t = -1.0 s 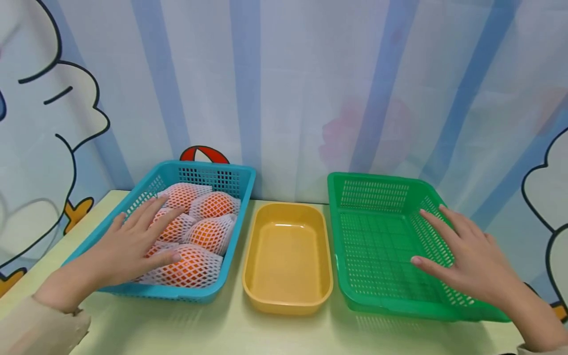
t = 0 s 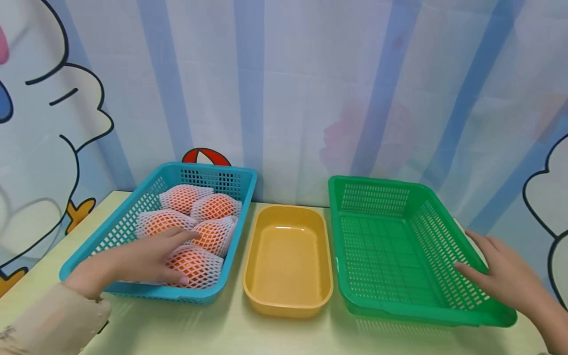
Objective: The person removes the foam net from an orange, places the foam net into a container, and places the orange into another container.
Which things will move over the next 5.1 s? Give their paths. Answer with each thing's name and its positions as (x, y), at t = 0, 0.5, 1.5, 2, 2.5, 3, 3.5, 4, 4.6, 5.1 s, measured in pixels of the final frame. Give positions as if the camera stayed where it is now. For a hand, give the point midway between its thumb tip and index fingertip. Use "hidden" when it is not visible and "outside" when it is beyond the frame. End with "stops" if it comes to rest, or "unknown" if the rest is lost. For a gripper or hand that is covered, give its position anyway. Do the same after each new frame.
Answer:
orange: (187, 267) (187, 267) (191, 267) (191, 267) (188, 264) (185, 260) (183, 254) (179, 245) (180, 241) (180, 236)
white foam net: (194, 268) (194, 268) (198, 268) (198, 268) (195, 265) (192, 262) (190, 256) (187, 247) (188, 243) (188, 238)
left hand: (205, 250) (207, 258) (212, 260) (210, 257) (206, 254) (203, 251) (202, 246) (200, 238) (201, 233) (202, 229)
right hand: (443, 242) (457, 255) (456, 257) (455, 257) (455, 257) (455, 257) (455, 256) stops

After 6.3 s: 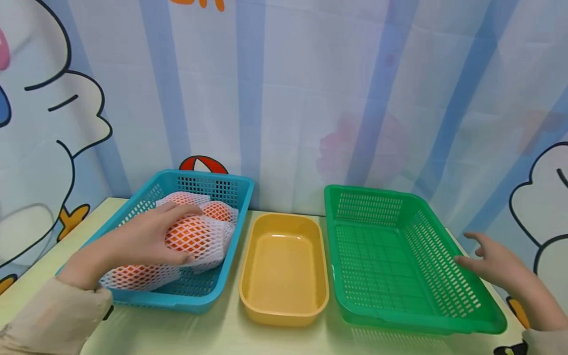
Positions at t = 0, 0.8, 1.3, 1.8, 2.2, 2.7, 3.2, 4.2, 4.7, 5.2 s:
orange: (187, 238) (197, 234) (207, 232) (211, 230) (216, 229) (224, 226) (234, 224) (255, 223) (268, 223) (280, 223)
white foam net: (194, 240) (204, 236) (214, 234) (218, 231) (224, 231) (231, 227) (241, 225) (263, 224) (275, 224) (288, 224)
left hand: (207, 230) (214, 226) (223, 225) (227, 223) (231, 222) (237, 219) (246, 218) (265, 218) (277, 217) (288, 216)
right hand: (446, 240) (437, 234) (428, 230) (421, 227) (418, 226) (413, 222) (403, 219) (382, 214) (373, 212) (365, 211)

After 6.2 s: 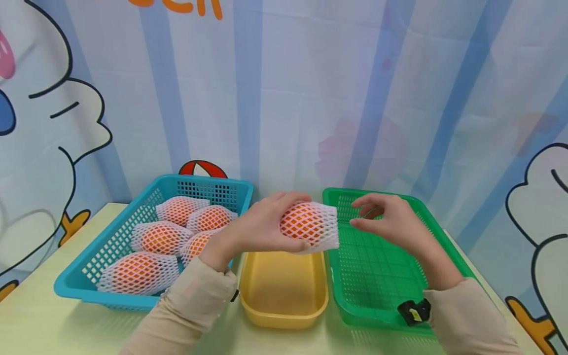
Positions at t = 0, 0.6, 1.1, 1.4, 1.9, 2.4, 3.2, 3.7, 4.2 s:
orange: (302, 226) (303, 225) (304, 226) (303, 224) (306, 218) (309, 215) (315, 219) (326, 219) (349, 214)
left hand: (307, 218) (308, 217) (309, 220) (309, 217) (313, 209) (315, 207) (308, 212) (302, 211) (295, 206)
right hand: (345, 213) (331, 222) (322, 221) (318, 220) (313, 215) (311, 216) (316, 216) (325, 215) (345, 206)

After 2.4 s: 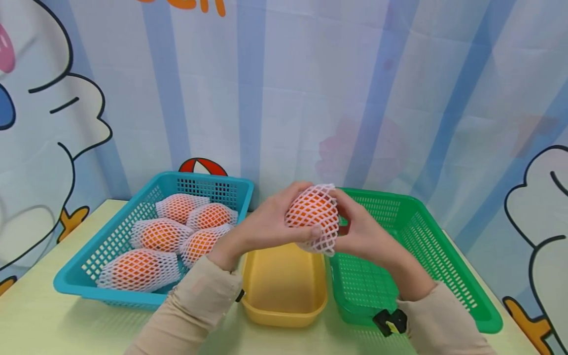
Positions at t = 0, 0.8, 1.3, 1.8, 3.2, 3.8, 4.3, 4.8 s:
orange: (311, 214) (317, 218) (328, 218) (350, 213) (357, 228) (350, 239) stops
white foam net: (314, 219) (312, 220) (313, 218) (303, 217) (295, 241) (285, 253) stops
left hand: (316, 206) (309, 211) (303, 210) (296, 205) (290, 224) (287, 230) (289, 227) (292, 220)
right hand: (311, 215) (317, 215) (326, 214) (345, 205) (346, 219) (337, 229) (337, 224) (345, 216)

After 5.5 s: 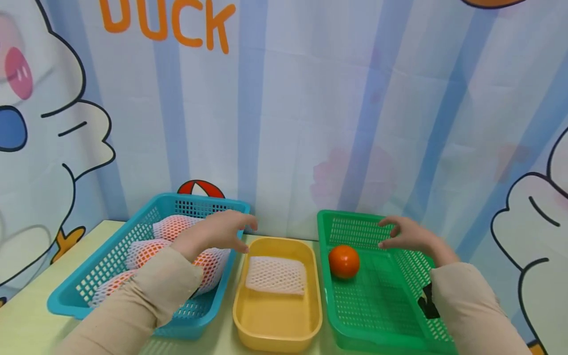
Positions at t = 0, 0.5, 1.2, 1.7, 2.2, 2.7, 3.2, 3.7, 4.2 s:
orange wrapped in white foam net: (207, 267) (207, 267) (207, 267) (207, 267) (207, 267) (207, 267) (208, 268) (209, 265) (212, 253)
left hand: (255, 237) (222, 240) (209, 244) (209, 248) (211, 255) (217, 261) (218, 263) (216, 262) (217, 251)
right hand: (369, 231) (401, 241) (433, 264) (435, 278) stops

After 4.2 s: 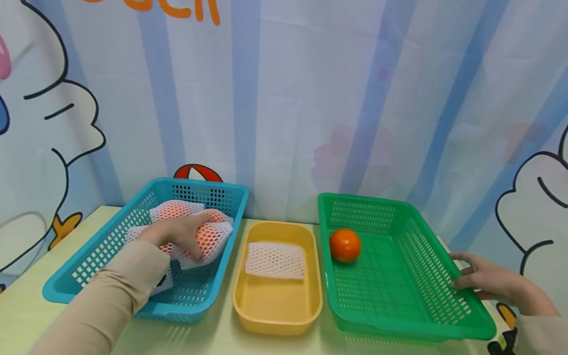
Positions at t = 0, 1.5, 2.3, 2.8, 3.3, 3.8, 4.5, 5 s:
orange wrapped in white foam net: (205, 240) (217, 218) (228, 219) (235, 220) (241, 220) (245, 222) (257, 222) (266, 224)
left hand: (215, 236) (225, 216) (234, 217) (240, 218) (245, 219) (249, 220) (258, 219) (266, 222)
right hand: (438, 262) (438, 263) (438, 263) (438, 260) (443, 253) (436, 240) (422, 235) (408, 229)

